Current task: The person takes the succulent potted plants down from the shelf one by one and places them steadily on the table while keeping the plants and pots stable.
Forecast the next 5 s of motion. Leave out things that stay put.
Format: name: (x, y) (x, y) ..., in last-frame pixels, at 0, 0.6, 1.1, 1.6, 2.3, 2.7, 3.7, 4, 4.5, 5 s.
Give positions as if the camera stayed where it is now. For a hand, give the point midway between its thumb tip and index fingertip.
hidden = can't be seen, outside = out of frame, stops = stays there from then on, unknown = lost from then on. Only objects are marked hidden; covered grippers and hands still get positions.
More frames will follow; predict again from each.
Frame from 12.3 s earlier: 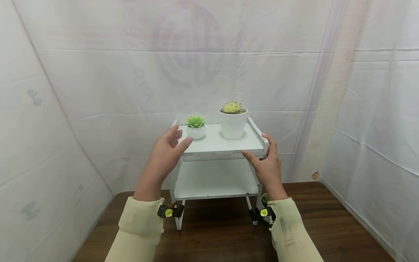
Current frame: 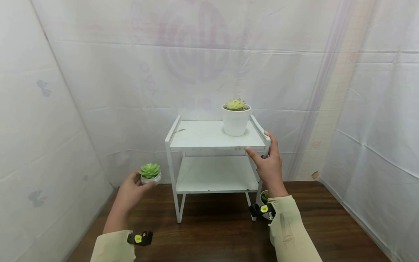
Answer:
small green succulent in round white pot: (151, 175) (151, 183) (152, 190) (153, 197) (156, 204) (158, 207) (159, 211) stops
left hand: (143, 176) (144, 184) (145, 191) (146, 199) (150, 206) (151, 210) (153, 215) (153, 215) (153, 214) (151, 211)

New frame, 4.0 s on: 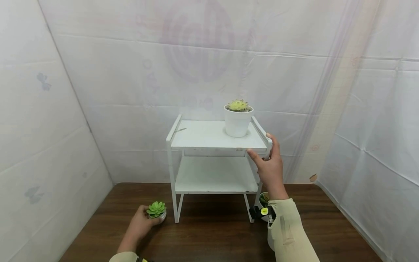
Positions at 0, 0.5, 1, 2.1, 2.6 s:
left hand: (151, 215) (150, 214) (149, 211) (151, 191) (153, 184)

